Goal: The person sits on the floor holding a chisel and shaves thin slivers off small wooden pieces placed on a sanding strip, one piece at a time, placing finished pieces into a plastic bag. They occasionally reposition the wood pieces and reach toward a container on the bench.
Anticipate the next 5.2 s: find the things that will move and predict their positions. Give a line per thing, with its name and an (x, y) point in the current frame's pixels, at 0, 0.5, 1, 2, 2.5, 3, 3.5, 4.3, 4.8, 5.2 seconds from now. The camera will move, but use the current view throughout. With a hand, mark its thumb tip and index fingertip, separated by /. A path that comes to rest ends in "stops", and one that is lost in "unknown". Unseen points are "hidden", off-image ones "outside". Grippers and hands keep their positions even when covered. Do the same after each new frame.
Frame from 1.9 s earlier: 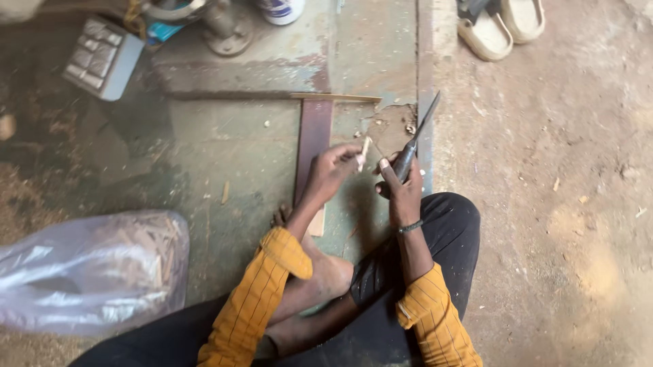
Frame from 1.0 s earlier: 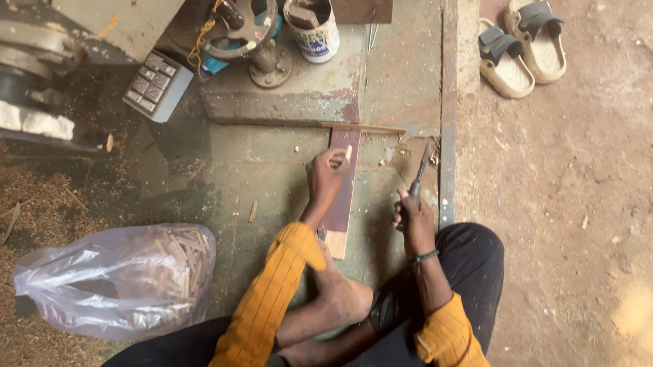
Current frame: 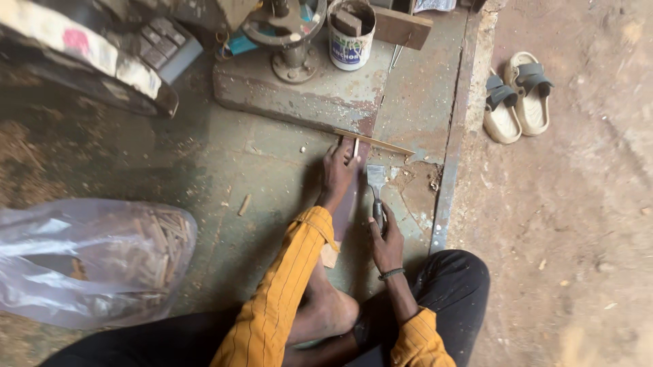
wide chisel with dark handle: (377, 200) (379, 202) (363, 194) (360, 191) (364, 175) (363, 173) (415, 203) (421, 201) (410, 195) (399, 197)
small pale wooden stick: (356, 148) (361, 152) (361, 149) (361, 149) (361, 149) (370, 152) (378, 154) (392, 193) (378, 227) (382, 228)
left hand: (356, 156)/(350, 148) (362, 153)/(360, 149) (349, 159)/(348, 157) (344, 196)/(364, 175) (355, 187)/(368, 162) (348, 186)/(360, 158) (360, 171)/(357, 159) (380, 201)/(378, 196) (368, 229)/(371, 220) (369, 231)/(370, 224)
right hand: (370, 218)/(382, 201) (373, 222)/(384, 205) (363, 216)/(373, 197) (360, 209)/(368, 192) (362, 193)/(371, 179) (360, 188)/(370, 172) (414, 221)/(417, 206) (401, 212)/(403, 210) (382, 215)/(395, 206) (379, 213)/(396, 207)

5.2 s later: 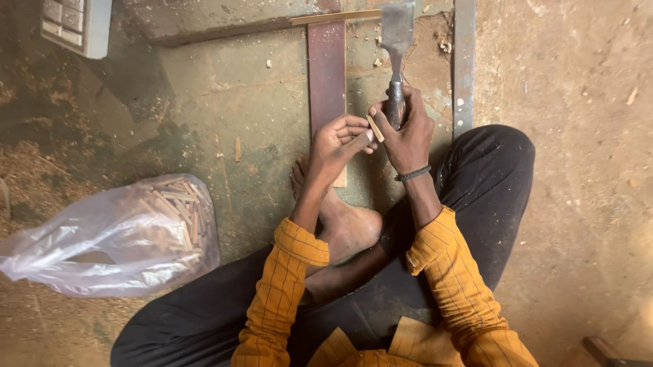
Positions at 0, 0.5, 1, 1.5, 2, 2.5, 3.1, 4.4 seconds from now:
wide chisel with dark handle: (396, 77) (408, 78) (419, 81) (355, 101) (347, 95) (351, 85) (345, 93) hidden
small pale wooden stick: (374, 128) (357, 120) (331, 38) (332, 38) (332, 38) (332, 38) (332, 38) hidden
left hand: (369, 133)/(371, 124) (355, 123)/(352, 116) (328, 40)/(324, 28) (326, 95)/(330, 67) (349, 112)/(347, 75) (348, 92)/(350, 59) (343, 105)/(345, 70) (330, 68)/(344, 32)
right hand: (375, 108)/(394, 92) (384, 104)/(398, 92) (397, 104)/(405, 91) (357, 126)/(360, 92) (351, 119)/(350, 88) (354, 104)/(355, 75) (347, 116)/(348, 86) (331, 81)/(342, 49)

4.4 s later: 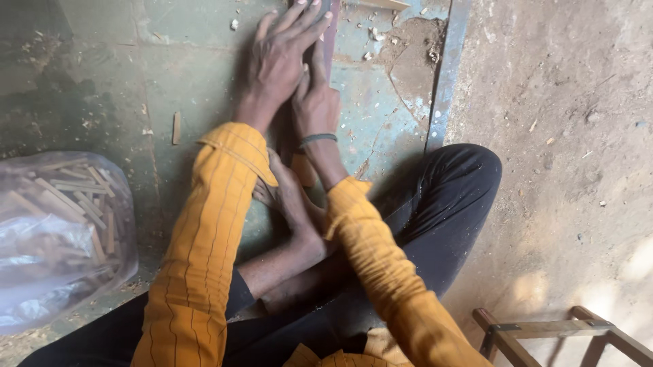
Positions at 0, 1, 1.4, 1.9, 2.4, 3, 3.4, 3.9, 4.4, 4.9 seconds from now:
small pale wooden stick: hidden (340, 22) (356, 41) (382, 46) stops
thin flat wooden slat: (367, 2) (367, 2) (367, 2) (349, 7) (367, 21) (367, 21) (370, 26) (353, 12) outside outside
maroon sanding board: (314, 82) (314, 82) (314, 82) (314, 82) (307, 91) (303, 95) (306, 94) stops
left hand: (303, 46)/(330, 10) (316, 27)/(312, 17) (312, 50)/(307, 47) (291, 17)/outside (286, 2)/outside (328, 76)/(286, 11) (309, 17)/outside outside outside (323, 78)/(298, 35)
right hand: (307, 64)/(324, 29) (382, 110)/(369, 100) (377, 111)/(368, 104) (371, 110)/(364, 113) (375, 111)/(371, 101) (377, 103)/(372, 103) (378, 104)/(373, 109) (378, 107)/(371, 108) stops

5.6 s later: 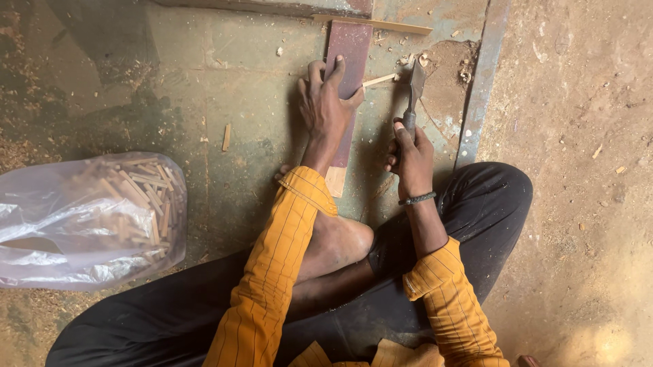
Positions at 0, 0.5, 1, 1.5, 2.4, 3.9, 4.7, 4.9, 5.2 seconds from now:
wide chisel with dark handle: (410, 110) (411, 110) (409, 111) (398, 105) (387, 110) (363, 86) (357, 67) (355, 76) (403, 96)
small pale wooden stick: (379, 80) (385, 79) (349, 41) (351, 39) (354, 35) (347, 37) stops
left hand: (361, 95)/(341, 59) (378, 86)/(370, 81) (339, 50)/(338, 42) (341, 41)/(341, 28) (358, 46)/(356, 39) (357, 85)/(359, 55) (355, 60)/(359, 30) (330, 54)/(330, 17) (355, 48)/(338, 32)
right hand: (399, 125)/(396, 131) (400, 125)/(394, 127) (396, 126)/(392, 132) (387, 130)/(394, 118) (377, 131)/(387, 116) (363, 117)/(368, 84) (354, 93)/(361, 59) (357, 93)/(366, 62) (398, 118)/(412, 89)

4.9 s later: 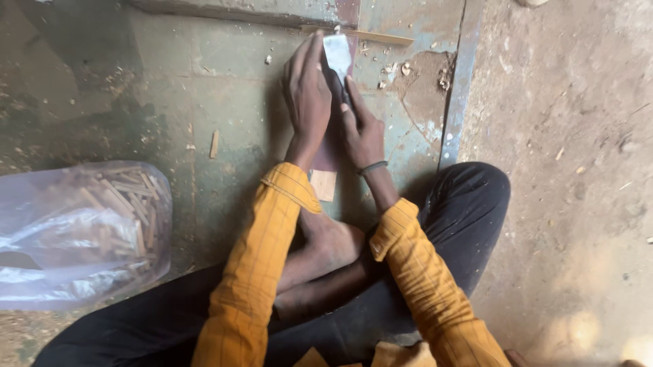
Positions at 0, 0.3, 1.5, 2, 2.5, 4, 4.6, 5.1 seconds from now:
wide chisel with dark handle: (343, 84) (388, 103) (382, 115) (376, 115) (345, 108) (347, 91) (344, 91) (346, 79)
left hand: (318, 63)/(318, 28) (341, 58)/(324, 43) (342, 52)/(341, 48) (343, 49)/(341, 46) (337, 111)/(347, 86) (343, 88)/(354, 63) (343, 88)/(352, 62) (346, 77)/(356, 52)
right hand: (345, 100)/(354, 70) (384, 123)/(395, 97) (375, 133)/(391, 106) (370, 135)/(385, 107) (346, 132)/(351, 100) (348, 119)/(355, 90) (345, 119)/(352, 88) (343, 105)/(351, 75)

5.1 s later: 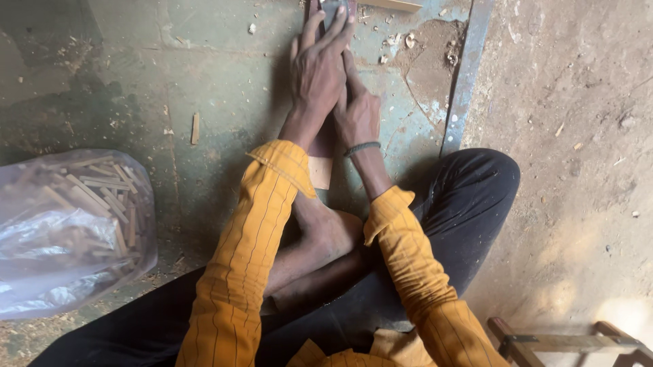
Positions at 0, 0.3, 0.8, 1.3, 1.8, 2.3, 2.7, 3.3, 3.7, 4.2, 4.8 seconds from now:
wide chisel with dark handle: (341, 49) (339, 47) (372, 77) (414, 88) (402, 90) (410, 114) (400, 111) (398, 113) (398, 118) (386, 127) (355, 84)
small pale wooden stick: (338, 8) (338, 8) (338, 8) (357, 41) (357, 113) (346, 98) (343, 97) (334, 103) (335, 33) (348, 3) (347, 12)
left hand: (341, 47)/(352, 17) (334, 40)/(355, 7) (297, 47)/(296, 24) (362, 45)/(357, 42) (349, 119)/(345, 104) (340, 103)/(351, 90) (341, 102)/(347, 91) (337, 102)/(332, 90) (334, 36)/(331, 25) outside (360, 81)/(357, 52)
right hand: (338, 80)/(348, 44) (330, 63)/(347, 22) (371, 93)/(359, 82) (399, 112)/(392, 105) (377, 123)/(382, 100) (388, 139)/(390, 121) (382, 137)/(379, 121) (381, 139)/(378, 124) (375, 145)/(378, 131) (369, 150)/(370, 144) (355, 107)/(365, 74)

